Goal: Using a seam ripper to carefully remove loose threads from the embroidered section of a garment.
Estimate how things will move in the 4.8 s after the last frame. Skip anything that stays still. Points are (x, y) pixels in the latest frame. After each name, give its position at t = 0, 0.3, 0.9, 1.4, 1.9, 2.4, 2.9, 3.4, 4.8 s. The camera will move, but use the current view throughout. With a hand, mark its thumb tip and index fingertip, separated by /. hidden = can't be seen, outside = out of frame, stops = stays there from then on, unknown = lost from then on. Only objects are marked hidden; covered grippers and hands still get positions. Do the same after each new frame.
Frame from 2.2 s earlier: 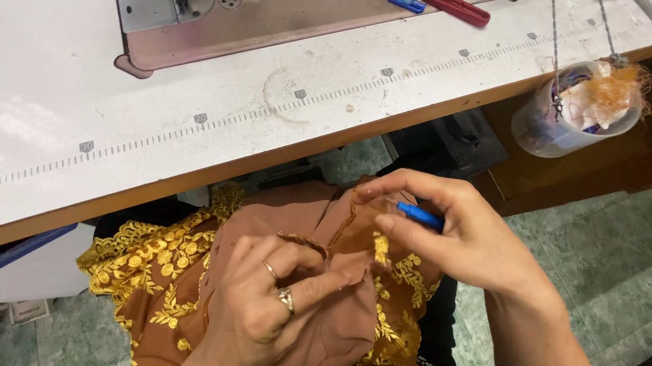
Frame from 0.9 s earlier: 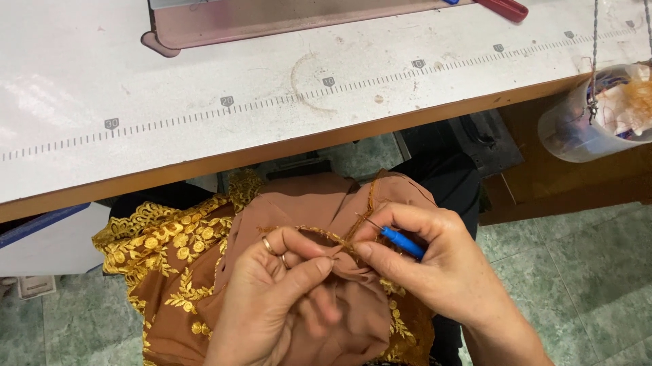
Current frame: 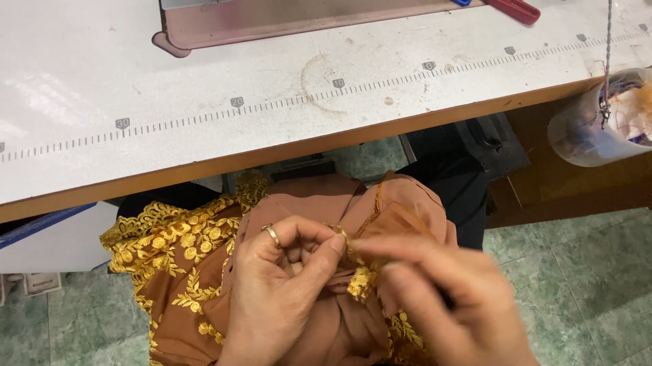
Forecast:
blue seam ripper: (423, 283) (414, 277) (413, 276) (413, 277) (410, 280) (417, 242) (398, 247) (408, 247) (408, 273)
left hand: (340, 240)/(341, 247) (337, 238)/(346, 246) (339, 241)/(349, 246) (340, 243)/(348, 246) (345, 249)/(350, 254) (348, 248)/(352, 257) (349, 248)/(352, 255) (341, 251)/(346, 256) (339, 239)/(350, 245)
right hand: (389, 270)/(356, 246) (369, 257)/(346, 225) (370, 256)/(348, 226) (371, 256)/(348, 228) (368, 257)/(348, 234) (384, 222)/(366, 218) (359, 245)/(353, 241) (362, 246)/(359, 235) (367, 251)/(346, 222)

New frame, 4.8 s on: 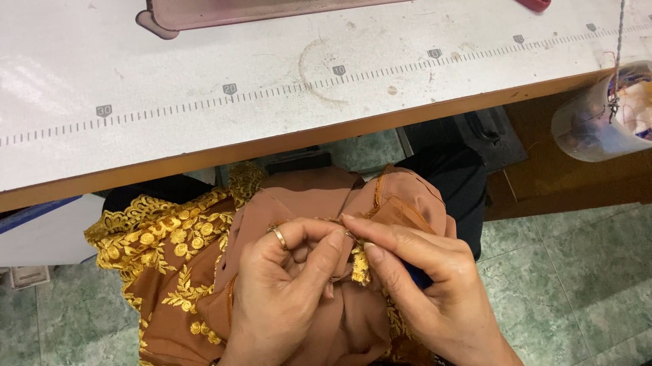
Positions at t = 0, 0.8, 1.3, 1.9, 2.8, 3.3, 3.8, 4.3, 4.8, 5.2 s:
blue seam ripper: (414, 273) (413, 273) (412, 248) (403, 247) (413, 280) (410, 275) (410, 276) (411, 275) (410, 274) (389, 255)
brown garment with gold embroidery: (286, 263) (285, 262) (285, 262) (285, 262) (284, 263) (284, 263) (284, 262) (284, 262) (284, 262) (293, 247)
left hand: (340, 237)/(351, 243) (344, 244)/(352, 246) (348, 254)/(351, 264) (349, 251)/(349, 264) (340, 239)/(345, 249) (343, 245)/(348, 246) (341, 245)/(347, 248) (339, 245)/(345, 251) (338, 244)/(345, 256) (312, 236)/(320, 242)
right hand: (370, 251)/(348, 219) (370, 249)/(347, 225) (371, 221)/(360, 244) (363, 242)/(364, 250) (371, 255)/(349, 228) (369, 253)/(350, 230) (368, 252)/(348, 231) (368, 255)/(350, 235) (367, 257)/(348, 240) (347, 240)/(330, 230)

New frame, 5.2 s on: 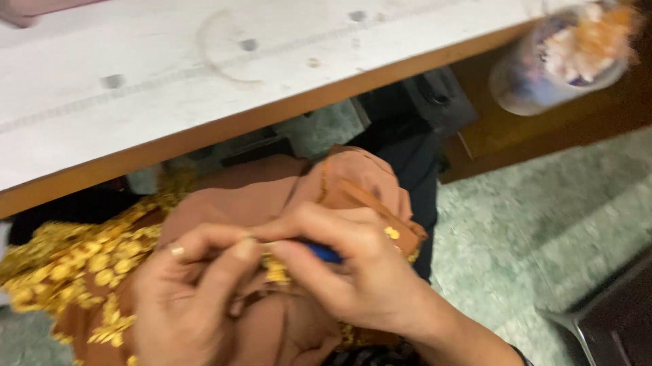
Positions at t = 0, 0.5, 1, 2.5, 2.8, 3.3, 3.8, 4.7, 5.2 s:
blue seam ripper: (322, 252) (296, 247) (282, 238) (335, 232) (341, 236) (352, 264) (352, 264) (347, 262) (347, 253)
brown garment with gold embroidery: (219, 259) (264, 244) (263, 241) (227, 260) (227, 262) (225, 265) stops
left hand: (247, 241)/(258, 245) (230, 249)/(228, 246) (231, 249)/(233, 239) (280, 250)/(286, 252) (286, 245)/(286, 244) (272, 237)/(282, 241) (274, 237)/(285, 242) (279, 243)/(284, 248) (280, 248)/(285, 250)
right hand: (273, 244)/(253, 236) (262, 244)/(261, 245) (266, 242)/(255, 237) (297, 238)/(298, 244) (301, 231)/(290, 212) (306, 248)/(284, 219) (306, 248)/(282, 221) (302, 246)/(283, 229) (296, 240)/(282, 235)

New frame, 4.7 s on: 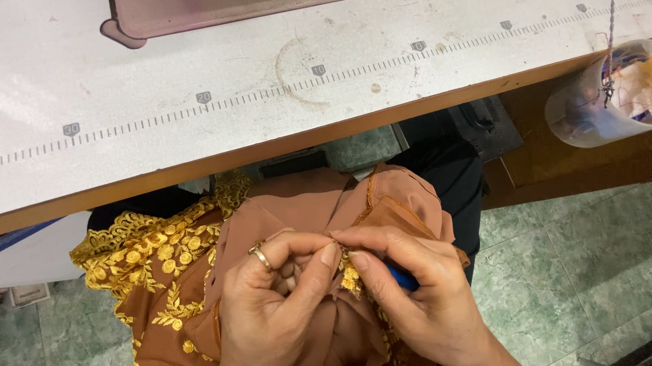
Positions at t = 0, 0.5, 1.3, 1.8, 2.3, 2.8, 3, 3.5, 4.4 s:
blue seam ripper: (399, 276) (397, 267) (386, 242) (397, 285) stops
left hand: (332, 250)/(336, 256) (334, 255)/(338, 258) (331, 255)/(332, 262) (321, 243)/(331, 249) stops
right hand: (356, 255)/(339, 237) (349, 249)/(334, 243) (347, 241)/(352, 249) (350, 262)/(332, 229) (351, 256)/(333, 227) (349, 256)/(330, 230) stops

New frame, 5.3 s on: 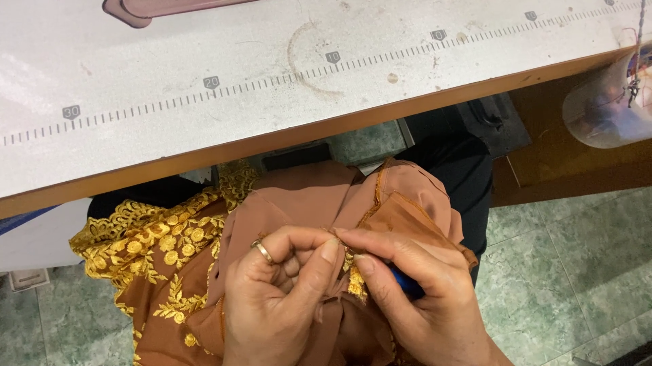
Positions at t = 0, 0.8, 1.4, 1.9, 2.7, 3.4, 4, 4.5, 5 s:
blue seam ripper: (405, 282) (404, 282) (403, 281) (402, 281) (400, 279) (400, 251) (396, 254) (401, 266) (407, 288)
right hand: (360, 257)/(341, 236) (358, 259)/(340, 233) (359, 259)/(342, 236) (359, 259)/(338, 235) (357, 261)/(345, 239) (354, 252)/(349, 238) (352, 250)/(357, 253) (369, 256)/(357, 224) (359, 258)/(341, 226)

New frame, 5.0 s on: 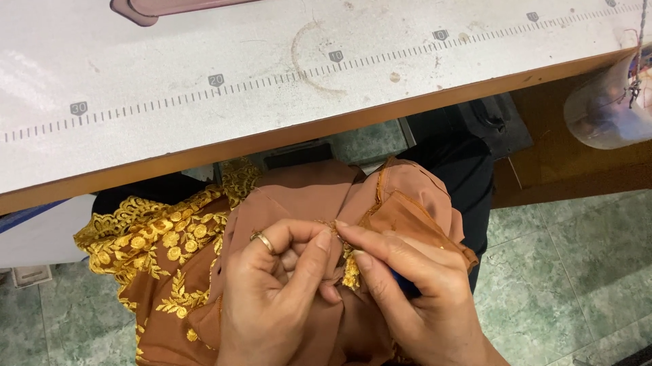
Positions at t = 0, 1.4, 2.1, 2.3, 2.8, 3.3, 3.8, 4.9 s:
blue seam ripper: (405, 285) (393, 275) (393, 246) (400, 255) (405, 285) (404, 282) (400, 282) (392, 240)
left hand: (328, 238)/(336, 243) (345, 256)/(345, 269) (338, 252)/(341, 263) (339, 252)/(337, 257) (329, 241)/(338, 248) (332, 244)/(339, 247) (334, 246)/(340, 248) (340, 248)/(341, 255)
right hand: (359, 255)/(340, 223) (350, 252)/(348, 246) (352, 242)/(357, 250) (365, 245)/(359, 225) (361, 257)/(344, 226) (361, 255)/(343, 228) (355, 256)/(339, 233) (354, 237)/(356, 240)

